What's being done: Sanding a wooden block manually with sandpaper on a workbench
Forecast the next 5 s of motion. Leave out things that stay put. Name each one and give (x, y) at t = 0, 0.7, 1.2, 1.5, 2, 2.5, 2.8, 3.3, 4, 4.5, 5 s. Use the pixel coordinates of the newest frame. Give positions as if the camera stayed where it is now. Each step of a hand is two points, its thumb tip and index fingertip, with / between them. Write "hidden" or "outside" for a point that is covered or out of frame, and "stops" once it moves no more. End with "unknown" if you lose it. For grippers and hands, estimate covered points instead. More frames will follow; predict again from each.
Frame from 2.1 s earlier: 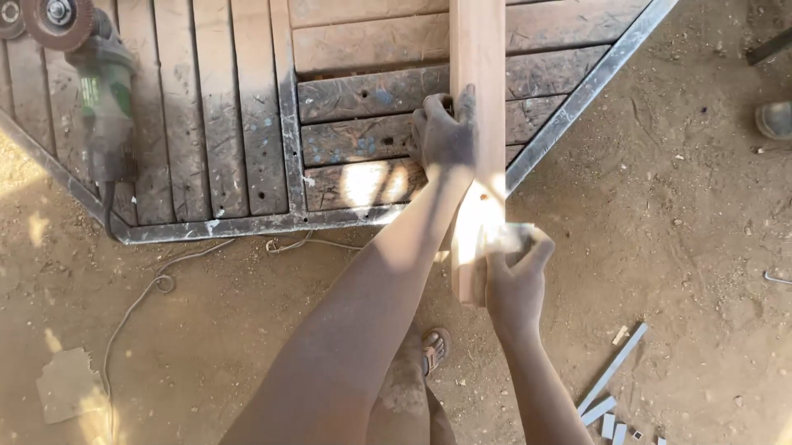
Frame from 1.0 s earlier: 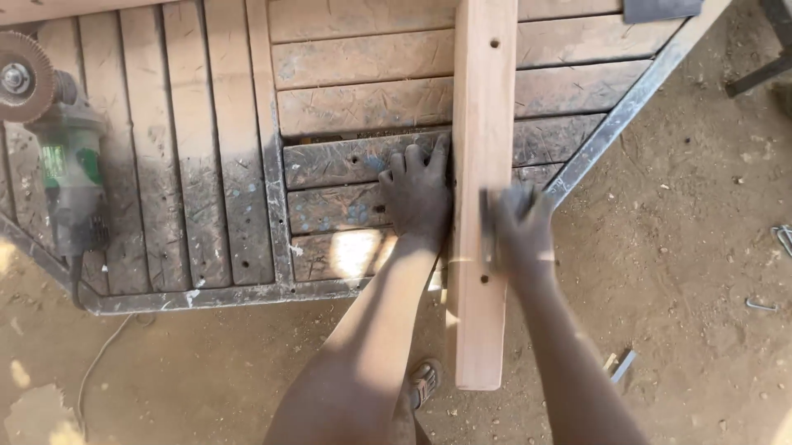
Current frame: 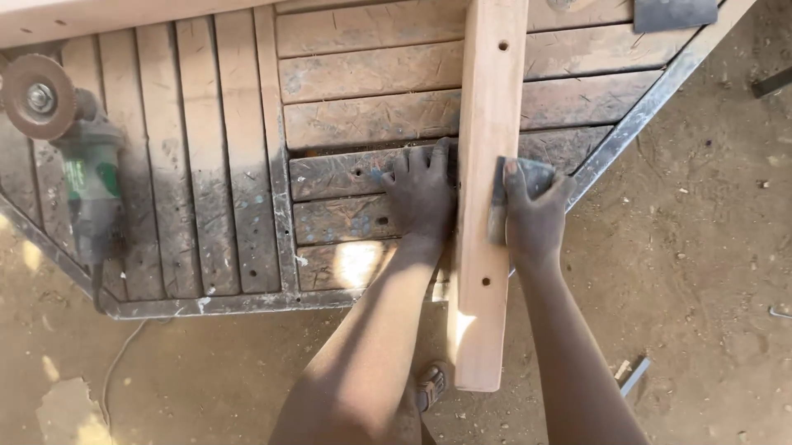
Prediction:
short wooden block with drilled holes: (489, 183) (476, 192) (479, 187) (475, 182) (471, 182) (476, 183) (475, 180) (475, 184) (485, 164) (477, 169) (479, 183)
folded gray sandpaper: (519, 192) (502, 255) (497, 235) (484, 218) (481, 213) (485, 194) (481, 266) (489, 209) outside (489, 263) (491, 203)
left hand: (435, 171)/(436, 144) (427, 171)/(430, 146) (433, 170)/(433, 148) (429, 169)/(429, 148) (427, 166)/(428, 144) (430, 164)/(428, 146) (429, 161)/(427, 141) (435, 165)/(431, 146) (441, 161)/(442, 137) (435, 150)/(441, 136) (447, 155)/(444, 144)
right hand: (490, 219)/(521, 232) (483, 229)/(516, 238) (473, 209)/(518, 212) (457, 207)/(508, 210) (457, 196)/(506, 207) (461, 181)/(505, 190) (464, 231)/(506, 251) (470, 193)/(514, 212) outside (472, 232)/(512, 249) (470, 188)/(505, 198)

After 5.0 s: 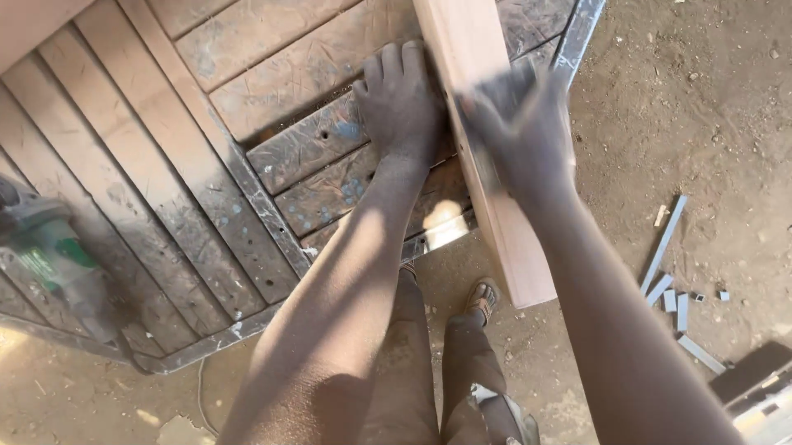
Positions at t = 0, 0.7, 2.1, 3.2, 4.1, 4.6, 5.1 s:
short wooden block with drilled holes: (476, 89) (482, 107) (479, 107) (486, 117) (484, 108) (488, 116) (494, 122)
folded gray sandpaper: (501, 109) (538, 261) (549, 329) (571, 277) (569, 249) (562, 319) (580, 241)
left hand: (428, 70)/(419, 57) (460, 162)/(449, 128) (459, 171)/(445, 136) (457, 181)/(449, 144) (458, 182)/(447, 145) (458, 179)/(447, 143) (461, 184)/(451, 149)
right hand: (470, 100)/(516, 95) (524, 265)/(576, 241) (528, 307)/(565, 283) (558, 263)/(598, 244) (549, 250)/(571, 224) (545, 296)/(559, 263) (552, 223)/(567, 226)

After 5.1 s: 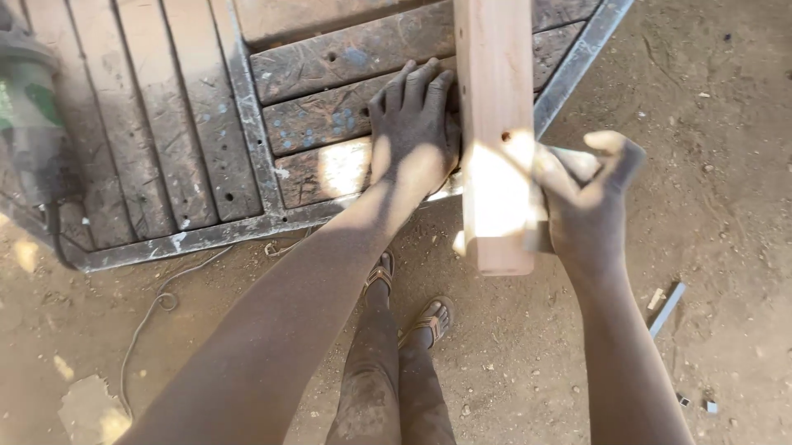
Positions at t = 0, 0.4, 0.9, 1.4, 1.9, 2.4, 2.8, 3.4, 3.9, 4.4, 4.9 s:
short wooden block with drilled holes: (496, 52) (490, 56) (489, 52) (497, 45) (500, 44) (503, 41) (497, 44) (500, 45) (500, 27) (497, 37) outside
folded gray sandpaper: (561, 185) (546, 220) (553, 278) (543, 287) (539, 254) (527, 287) (505, 253) (489, 255) (483, 221) outside outside
left hand: (449, 119)/(447, 76) (449, 119)/(448, 79) (446, 123)/(444, 79) (444, 114)/(444, 73) (446, 117)/(445, 76) (449, 119)/(447, 77) (449, 114)/(444, 74) (450, 121)/(443, 76) (439, 98)/(441, 73) (444, 109)/(438, 65) (434, 89)/(431, 49)
right hand: (535, 161)/(550, 165) (518, 225)/(539, 178) (510, 301)/(523, 255) (503, 305)/(501, 255) (495, 286)/(495, 244) (480, 324)/(493, 254) (466, 298)/(469, 240) (447, 276)/(458, 230) (431, 249)/(462, 190) outside outside

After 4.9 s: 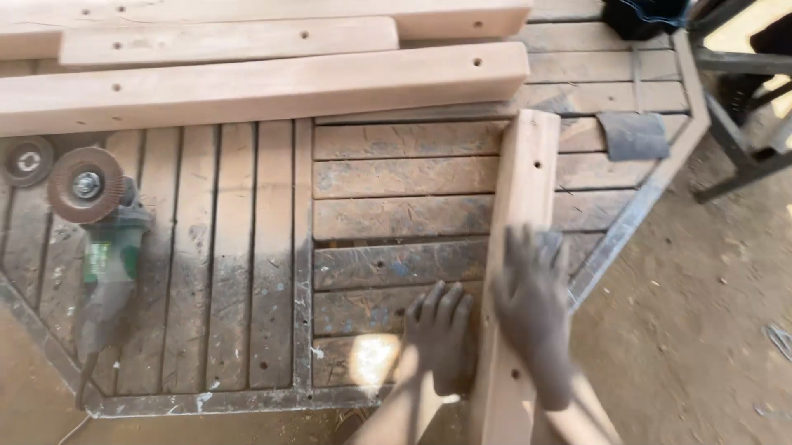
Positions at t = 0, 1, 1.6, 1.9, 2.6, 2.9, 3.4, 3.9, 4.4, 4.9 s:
short wooden block with drilled holes: (520, 278) (506, 292) (440, 330) (455, 296) (471, 287) (471, 293) (450, 339) (368, 391) (335, 416) (371, 371)
folded gray sandpaper: (536, 256) (536, 224) (498, 253) (474, 434) (493, 412) (487, 253) (441, 221) (417, 366) (385, 176) (371, 184)
left hand: (465, 326)/(466, 297) (469, 330)/(467, 297) (418, 333)/(429, 300) (429, 316)/(439, 278) (439, 307)/(446, 275) (442, 314)/(446, 278) (400, 337)/(400, 307) (361, 376)/(371, 365) (356, 414)/(383, 407) (388, 389)/(383, 390)
right hand: (500, 270)/(513, 225) (497, 239)/(531, 199) (466, 267)/(479, 227) outside/(447, 397) (457, 427)/(472, 383) (466, 272)/(463, 236) (412, 262)/(427, 206) (414, 399)/(396, 370) (372, 206)/(366, 169) (367, 209)/(356, 174)

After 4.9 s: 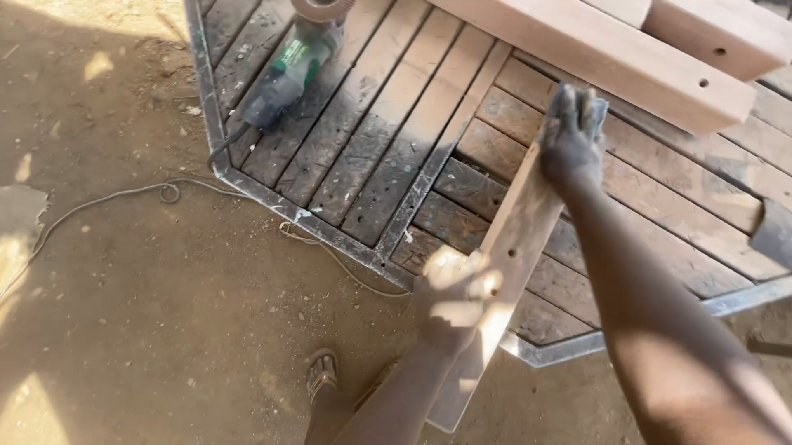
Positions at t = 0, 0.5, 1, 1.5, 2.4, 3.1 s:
short wooden block with drilled holes: (512, 251) (507, 262) (477, 283) (484, 263) (487, 282) (494, 280)
folded gray sandpaper: (577, 116) (464, 376) (443, 366) (504, 275) (460, 385) (461, 406)
left hand: (482, 283)/(472, 283) (442, 322)/(440, 326) (428, 347)/(449, 368) (431, 344)/(461, 364) (432, 340)/(457, 362) (472, 351)/(474, 322)
right hand: (555, 136)/(570, 100) (436, 383)/(456, 345) (410, 386)/(435, 348) (485, 290)/(498, 268) (436, 387)/(454, 356) (440, 391)/(471, 383)

